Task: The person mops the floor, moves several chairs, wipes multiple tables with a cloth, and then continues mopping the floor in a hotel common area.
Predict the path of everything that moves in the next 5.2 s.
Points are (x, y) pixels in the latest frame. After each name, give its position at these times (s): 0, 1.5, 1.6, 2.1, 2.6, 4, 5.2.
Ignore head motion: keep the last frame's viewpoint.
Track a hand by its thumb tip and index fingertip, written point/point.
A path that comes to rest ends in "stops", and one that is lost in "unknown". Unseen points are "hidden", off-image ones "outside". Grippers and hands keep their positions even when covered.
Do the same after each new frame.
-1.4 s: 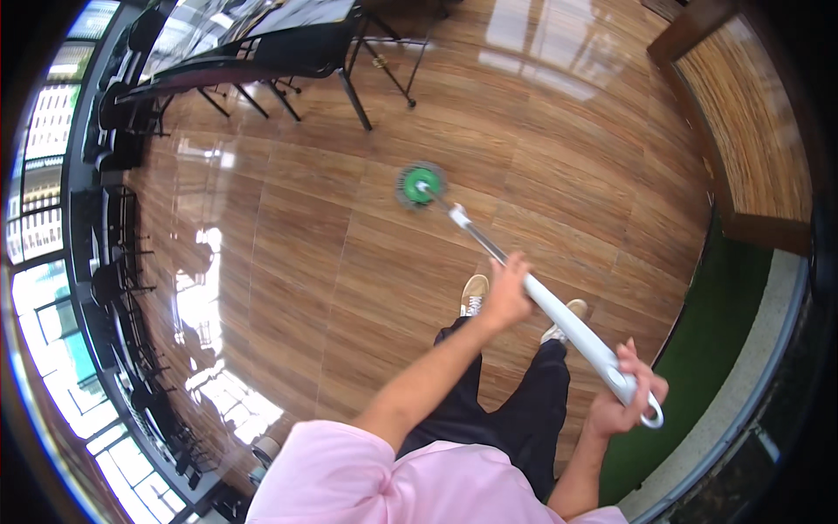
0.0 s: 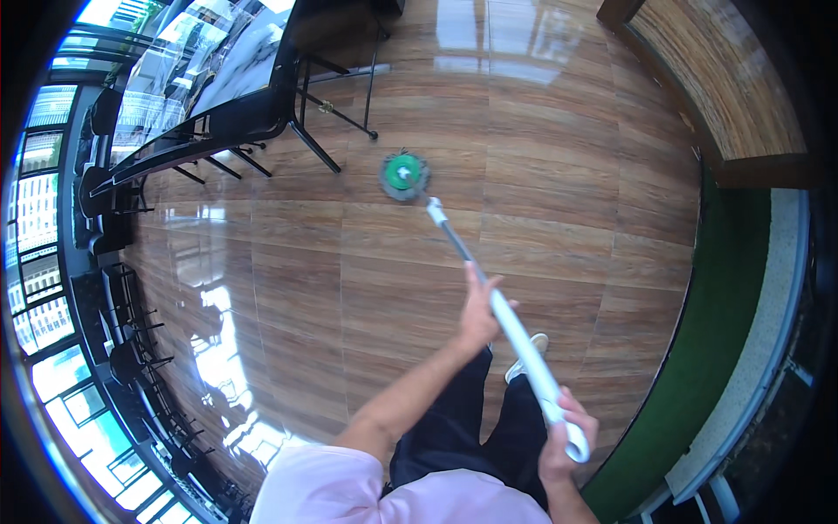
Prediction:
spin mop with green head and white handle: (469, 259) (513, 178) (552, 209) (718, 347) (659, 388) (487, 406) (249, 322)
left hand: (514, 299)/(497, 272) (496, 305)/(479, 271) (512, 278)/(492, 237) (696, 377)/(706, 368) (626, 378)/(631, 368) (492, 372)/(487, 363) (280, 314)/(274, 304)
right hand: (557, 421)/(565, 409) (566, 260)/(575, 250) (593, 292)/(604, 282) (727, 463)/(729, 459) (712, 441)/(712, 437) (544, 487)/(550, 488) (268, 380)/(272, 380)

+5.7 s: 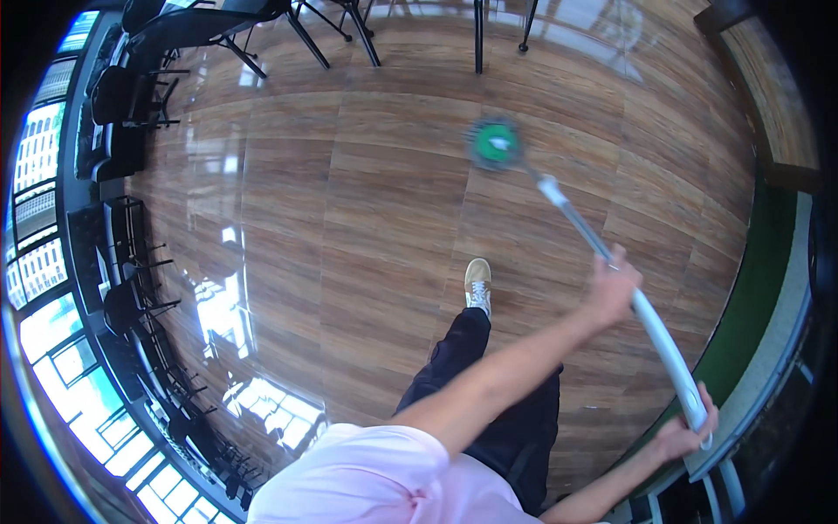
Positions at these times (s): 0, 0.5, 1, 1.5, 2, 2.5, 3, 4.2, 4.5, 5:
spin mop with green head and white handle: (589, 236) (385, 280) (650, 387) (445, 402) (486, 412) (432, 427) (668, 437) (738, 406) (720, 388) (749, 413)
left hand: (623, 299)/(628, 283) (390, 273)/(379, 261) (645, 416)/(653, 407) (444, 373)/(441, 365) (519, 448)/(526, 439) (438, 395)/(432, 390) (649, 439)/(656, 435) (718, 397)/(721, 394) (695, 367)/(694, 363) (731, 422)/(735, 419)
right hand: (709, 407)/(702, 390) (430, 363)/(442, 348) (667, 503)/(670, 496) (490, 470)/(497, 469) outside (464, 493)/(473, 489) (653, 514)/(659, 511) (742, 452)/(744, 449) (730, 427)/(736, 419) (740, 469)/(742, 467)

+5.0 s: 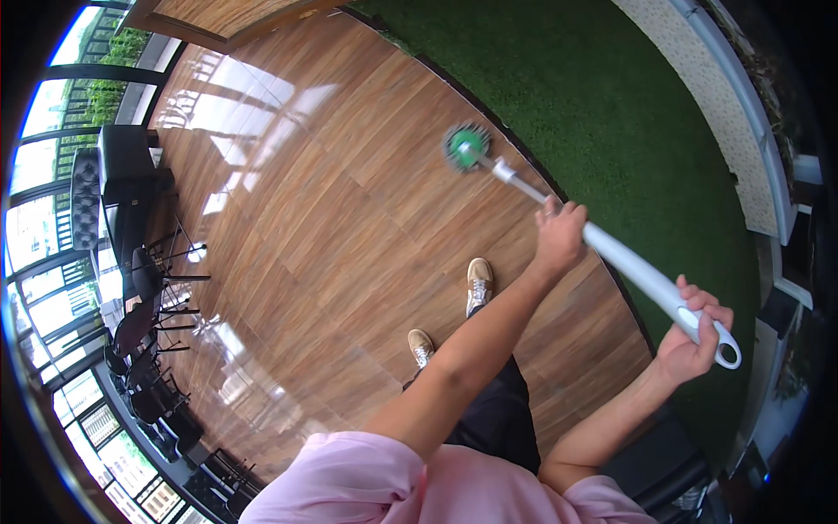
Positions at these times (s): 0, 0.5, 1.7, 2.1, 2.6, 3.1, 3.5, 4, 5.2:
spin mop with green head and white handle: (542, 199) (499, 321) (530, 409) (508, 418) (333, 461) (313, 452) (339, 473) (523, 467) (483, 406)
left hand: (573, 238)/(577, 222) (499, 310)/(495, 306) (565, 402)/(569, 396) (543, 420)/(543, 415) (354, 441)/(346, 438) (348, 444)/(345, 441) (357, 455)/(349, 451) (525, 442)/(534, 431) (449, 423)/(446, 412)
right hand: (699, 326)/(704, 314) (591, 392)/(601, 378) (594, 514)/(602, 511) (597, 509)/(599, 504) (358, 492)/(356, 488) (347, 512)/(345, 509) (357, 508)/(355, 504) outside outside/(456, 523)

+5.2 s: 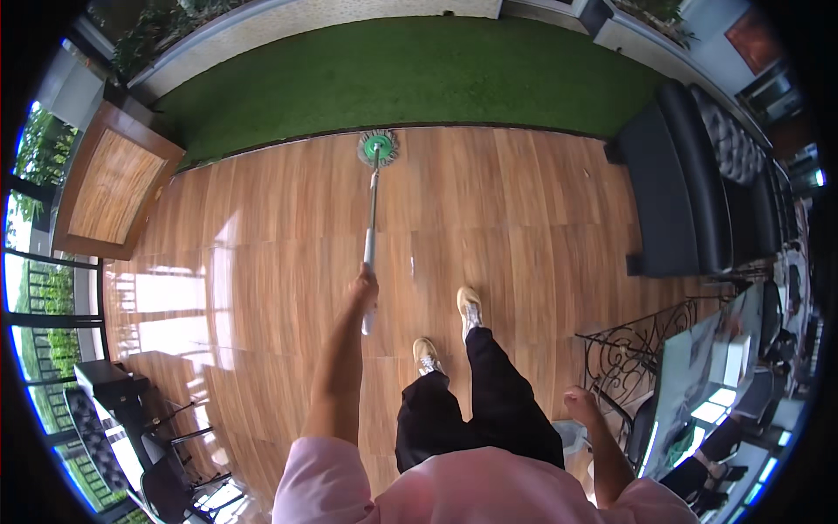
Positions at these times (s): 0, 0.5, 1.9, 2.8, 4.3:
spin mop with green head and white handle: (372, 225) (416, 372) (490, 217) (491, 249) (559, 269)
left hand: (371, 271)/(369, 275) (402, 480)/(388, 465) (478, 284)/(478, 285) (322, 397)/(324, 400) (398, 426)/(398, 426)
right hand: (567, 397)/(566, 393) (590, 425)/(589, 423) (484, 270)/(479, 265) (490, 337)/(504, 321) (569, 372)/(578, 351)

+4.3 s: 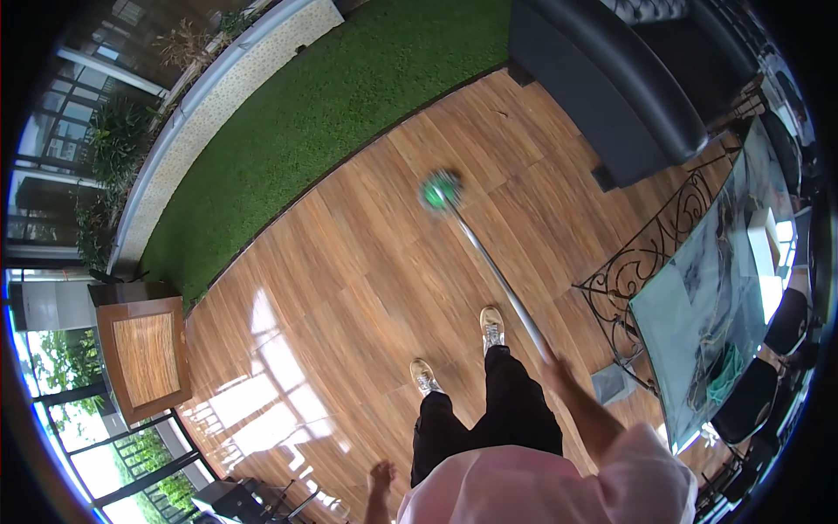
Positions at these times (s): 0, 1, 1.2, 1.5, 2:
spin mop with green head and white handle: (492, 266) (558, 162) (549, 164) (570, 312) (563, 182)
left hand: (387, 459)/(392, 458) (401, 389)/(400, 385) (411, 396)/(409, 390) (413, 438)/(414, 438) (414, 388)/(409, 381)
right hand: (546, 364)/(548, 340) (564, 228)/(572, 209) (565, 253)/(574, 230) (580, 430)/(593, 408) (566, 258)/(575, 237)

